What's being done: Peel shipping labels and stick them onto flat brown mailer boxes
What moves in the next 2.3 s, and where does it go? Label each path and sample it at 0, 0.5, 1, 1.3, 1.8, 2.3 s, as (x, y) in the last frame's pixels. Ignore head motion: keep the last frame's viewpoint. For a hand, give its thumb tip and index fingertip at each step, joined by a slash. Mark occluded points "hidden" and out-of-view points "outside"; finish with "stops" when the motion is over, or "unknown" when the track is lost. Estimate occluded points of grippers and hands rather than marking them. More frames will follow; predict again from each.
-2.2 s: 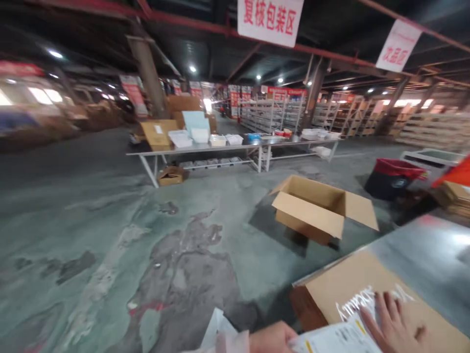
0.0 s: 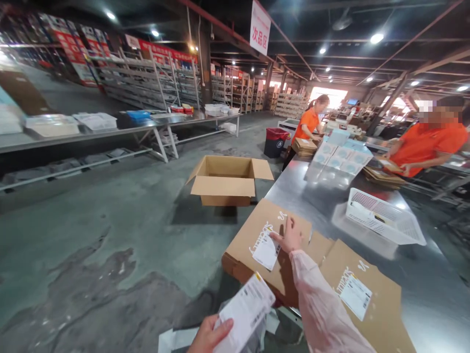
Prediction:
strip of shipping labels: (244, 314) (252, 252) (296, 273) (276, 319) (261, 309) hidden
flat brown mailer box: (268, 247) (279, 251) (359, 297) (350, 298) stops
white shipping label: (267, 250) (270, 251) (347, 288) (338, 296) stops
white shipping label: (250, 304) (265, 230) (302, 253) (280, 307) (266, 296) (263, 255)
left hand: (234, 319)/(238, 329) (256, 233)/(253, 236) (292, 271)/(294, 271) (281, 301)/(282, 288) (264, 275)/(257, 287) unknown
right hand: (271, 232)/(283, 216) (291, 266)/(304, 260) (348, 296)/(358, 288) (275, 306)/(269, 297) (271, 267)/(272, 271) (255, 254)/(263, 235)

